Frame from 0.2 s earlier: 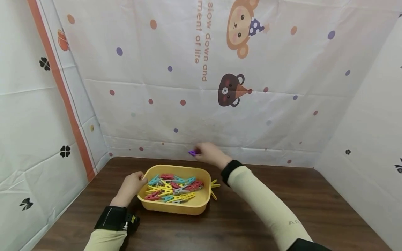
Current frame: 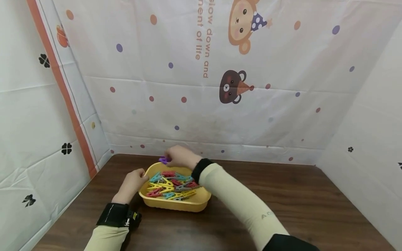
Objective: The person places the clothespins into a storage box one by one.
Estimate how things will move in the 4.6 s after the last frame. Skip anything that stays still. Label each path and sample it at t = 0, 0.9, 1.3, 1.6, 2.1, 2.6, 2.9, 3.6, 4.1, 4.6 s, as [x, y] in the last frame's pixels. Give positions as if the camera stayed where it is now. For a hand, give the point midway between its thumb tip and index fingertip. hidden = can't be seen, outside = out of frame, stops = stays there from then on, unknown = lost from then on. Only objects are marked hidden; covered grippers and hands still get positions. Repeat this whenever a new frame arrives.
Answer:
purple clothespin: [163, 160] [158, 181] stops
yellow clothespin: [214, 192] [214, 192] [214, 192] [214, 192] [216, 193] [217, 193] [223, 197] [205, 162] [173, 176] hidden
right hand: [168, 165] [162, 174] [201, 170] [215, 190] [214, 196] [222, 198] [229, 200] [210, 168] [178, 178] [184, 181]

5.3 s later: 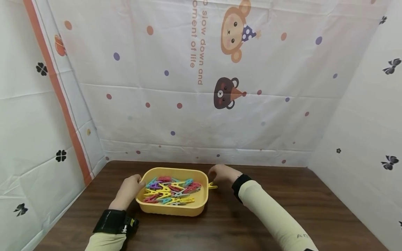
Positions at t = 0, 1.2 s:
yellow clothespin: [212, 186] [196, 167]
right hand: [212, 182] [205, 170]

